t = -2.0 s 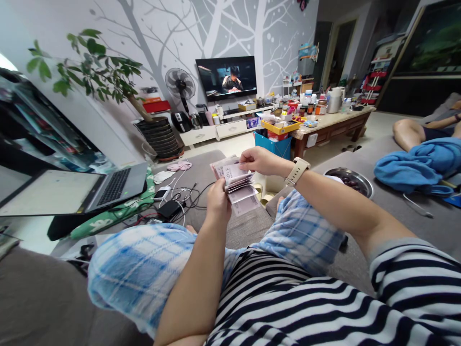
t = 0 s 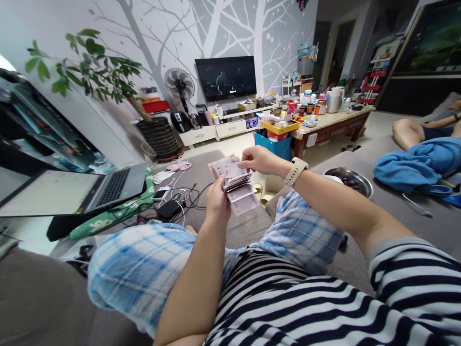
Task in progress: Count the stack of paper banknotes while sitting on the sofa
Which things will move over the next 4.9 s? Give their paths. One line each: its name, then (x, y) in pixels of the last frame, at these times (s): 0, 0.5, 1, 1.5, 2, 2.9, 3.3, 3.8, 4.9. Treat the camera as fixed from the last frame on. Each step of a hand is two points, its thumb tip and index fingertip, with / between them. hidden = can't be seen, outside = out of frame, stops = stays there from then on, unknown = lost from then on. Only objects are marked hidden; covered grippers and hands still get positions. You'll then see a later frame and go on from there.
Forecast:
right hand: (238, 166)/(244, 168) (237, 167)/(240, 169) (236, 167)/(241, 170) (235, 165)/(242, 171) (233, 166)/(243, 178) (239, 170)/(245, 171) (238, 169)/(244, 169) (238, 170)/(241, 171) (236, 170)/(237, 169)

